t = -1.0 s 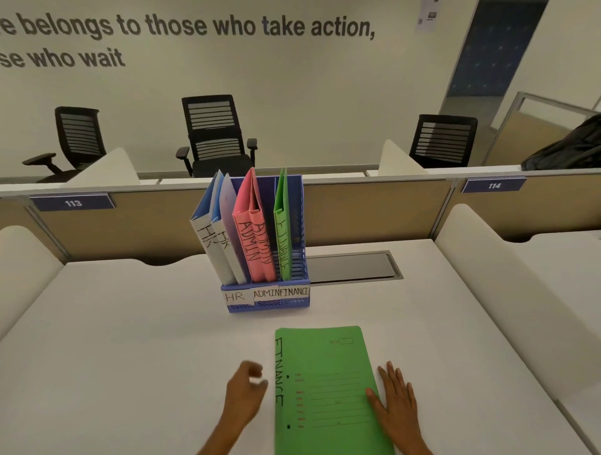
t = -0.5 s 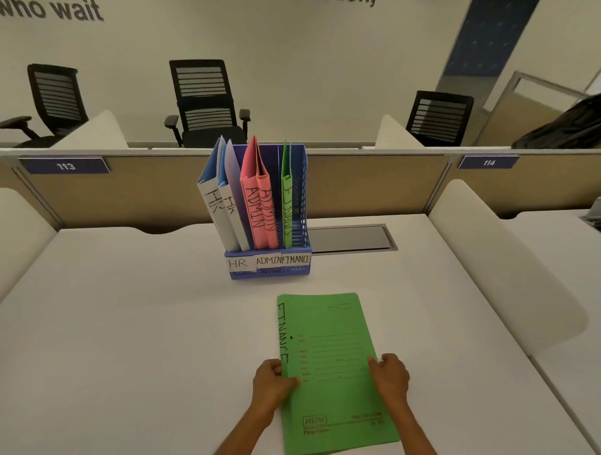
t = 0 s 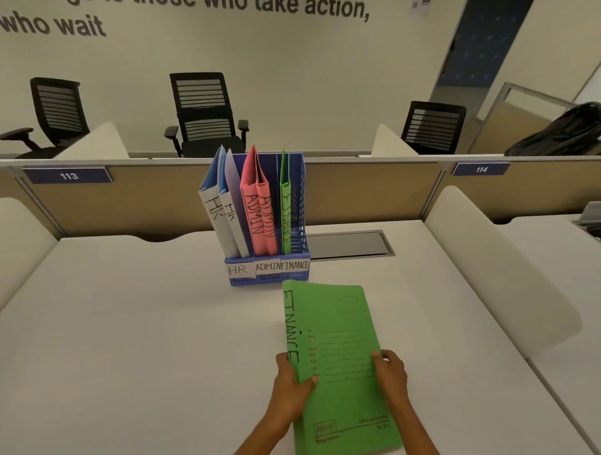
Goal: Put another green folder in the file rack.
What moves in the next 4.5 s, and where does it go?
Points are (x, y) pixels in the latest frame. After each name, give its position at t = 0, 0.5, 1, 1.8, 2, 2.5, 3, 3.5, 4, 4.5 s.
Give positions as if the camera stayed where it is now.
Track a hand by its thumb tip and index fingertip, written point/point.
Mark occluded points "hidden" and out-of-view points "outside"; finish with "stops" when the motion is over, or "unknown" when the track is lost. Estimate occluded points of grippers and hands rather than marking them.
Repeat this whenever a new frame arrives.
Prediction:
green folder labeled FINANCE: (338, 364) (336, 330) (326, 308) (327, 217) (321, 186) (305, 175) (305, 182) (301, 191) (298, 200) (295, 201)
left hand: (315, 378)/(298, 360) (315, 291)/(296, 274) (299, 264)/(292, 255) (328, 206)/(319, 182) (317, 158)/(319, 126) (304, 117)/(309, 98) (305, 137)/(309, 129) (299, 168)/(301, 153) (314, 183)/(304, 175) (282, 232)/(272, 216)
right hand: (376, 354)/(373, 355) (371, 298)/(364, 296) (344, 288)/(353, 273) (319, 287)/(331, 263) (308, 252)/(319, 232) (290, 231)/(302, 211) (289, 234)/(300, 212) (293, 244)/(299, 229) (291, 249)/(299, 232) (291, 258)/(303, 240)

